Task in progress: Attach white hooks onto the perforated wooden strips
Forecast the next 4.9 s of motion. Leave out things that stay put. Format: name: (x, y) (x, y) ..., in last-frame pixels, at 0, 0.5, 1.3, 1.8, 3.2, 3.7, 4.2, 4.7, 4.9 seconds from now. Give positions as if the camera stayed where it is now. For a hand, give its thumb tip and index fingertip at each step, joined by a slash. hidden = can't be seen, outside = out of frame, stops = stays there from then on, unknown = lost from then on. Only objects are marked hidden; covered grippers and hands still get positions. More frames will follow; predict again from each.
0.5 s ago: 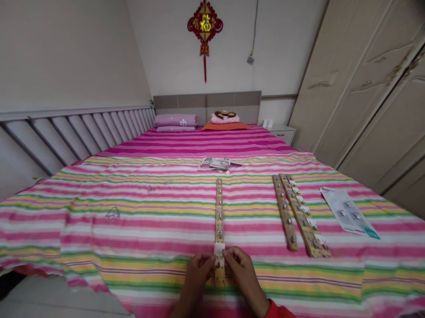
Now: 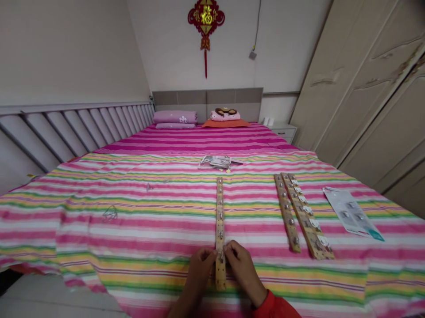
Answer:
clear adhesive hook: (220, 255) (220, 256) (220, 256) (220, 256) (219, 236) stops
clear adhesive hook: (166, 180) (166, 180) (166, 180) (166, 180) (166, 180) (167, 181) (184, 201) (204, 250) (212, 254)
left hand: (218, 249)/(215, 257) (218, 248)/(215, 256) (218, 244)/(219, 255) (219, 242)/(220, 257) (171, 190)/(171, 191) (167, 183)/(165, 182) (182, 205)/(180, 204) (207, 253)/(204, 251) (214, 259)/(211, 254)
right hand: (224, 245)/(229, 256) (223, 244)/(229, 255) (222, 243)/(224, 260) (224, 250)/(226, 267) unknown

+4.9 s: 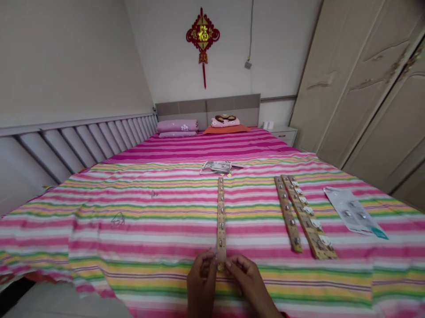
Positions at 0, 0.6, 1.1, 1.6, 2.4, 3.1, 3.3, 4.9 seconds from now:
clear adhesive hook: (214, 254) (230, 264) (222, 267) stops
left hand: (216, 260)/(214, 256) (228, 286)/(230, 280) (218, 261)/(217, 269) (219, 258)/(215, 268) (217, 256)/(212, 267) (221, 247)/(219, 261) (222, 248)/(219, 261) unknown
right hand: (227, 259)/(228, 269) (233, 256)/(237, 267) (228, 257)/(230, 264) (226, 253)/(231, 260) (224, 252)/(230, 261) (223, 259)/(225, 274) (223, 261)/(226, 276) unknown

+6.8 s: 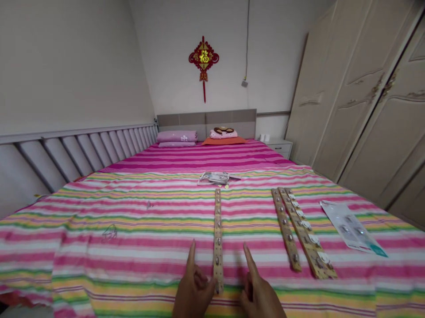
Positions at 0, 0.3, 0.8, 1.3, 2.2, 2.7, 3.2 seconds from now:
perforated wooden strip: (218, 233) (218, 233) (216, 228) (199, 228) (171, 201) (167, 204) (169, 200)
left hand: (213, 274)/(193, 245) (221, 287)/(206, 261) (219, 270)/(216, 255) (195, 253)/(202, 258) (157, 204)/(161, 212) (162, 196)/(167, 202) (153, 196)/(159, 198)
right hand: (242, 289)/(244, 248) (232, 276)/(227, 279) (220, 264)/(210, 266) (196, 259)/(194, 257) (174, 213)/(178, 222) (172, 218)/(173, 227) (174, 215)/(174, 222)

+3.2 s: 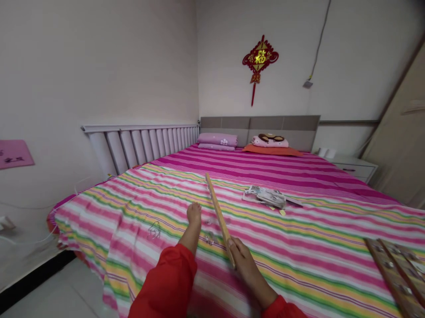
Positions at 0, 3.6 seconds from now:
perforated wooden strip: (218, 212) (250, 266)
perforated wooden strip: (390, 279) (248, 216)
left hand: (197, 200)/(202, 202) (241, 225)/(242, 227)
right hand: (228, 237)/(223, 244) (247, 253)/(243, 258)

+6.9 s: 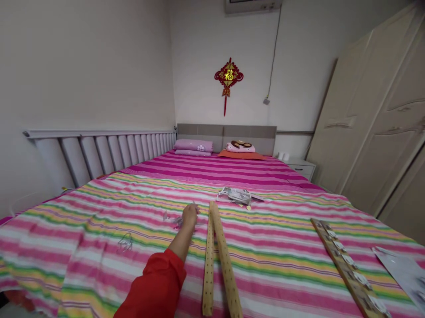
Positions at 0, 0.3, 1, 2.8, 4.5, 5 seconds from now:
perforated wooden strip: hidden (224, 255) (221, 243) (219, 235) stops
perforated wooden strip: (337, 263) (337, 263) (337, 263) (209, 211) hidden hidden
left hand: (193, 204)/(198, 208) (189, 213)/(184, 208) (223, 252)/(223, 240) (207, 220)/(214, 228) unknown

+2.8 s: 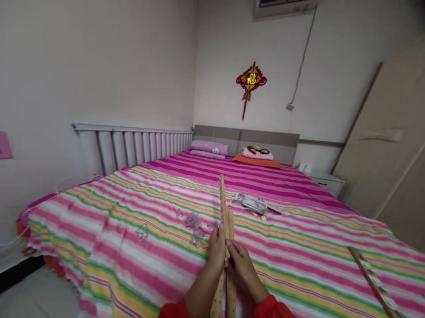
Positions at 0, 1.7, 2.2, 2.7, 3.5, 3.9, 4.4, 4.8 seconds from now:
perforated wooden strip: (224, 215) hidden hidden (241, 264) (240, 247) stops
perforated wooden strip with white hooks: (373, 280) (373, 280) (373, 280) (373, 280) outside outside (257, 227) (224, 215)

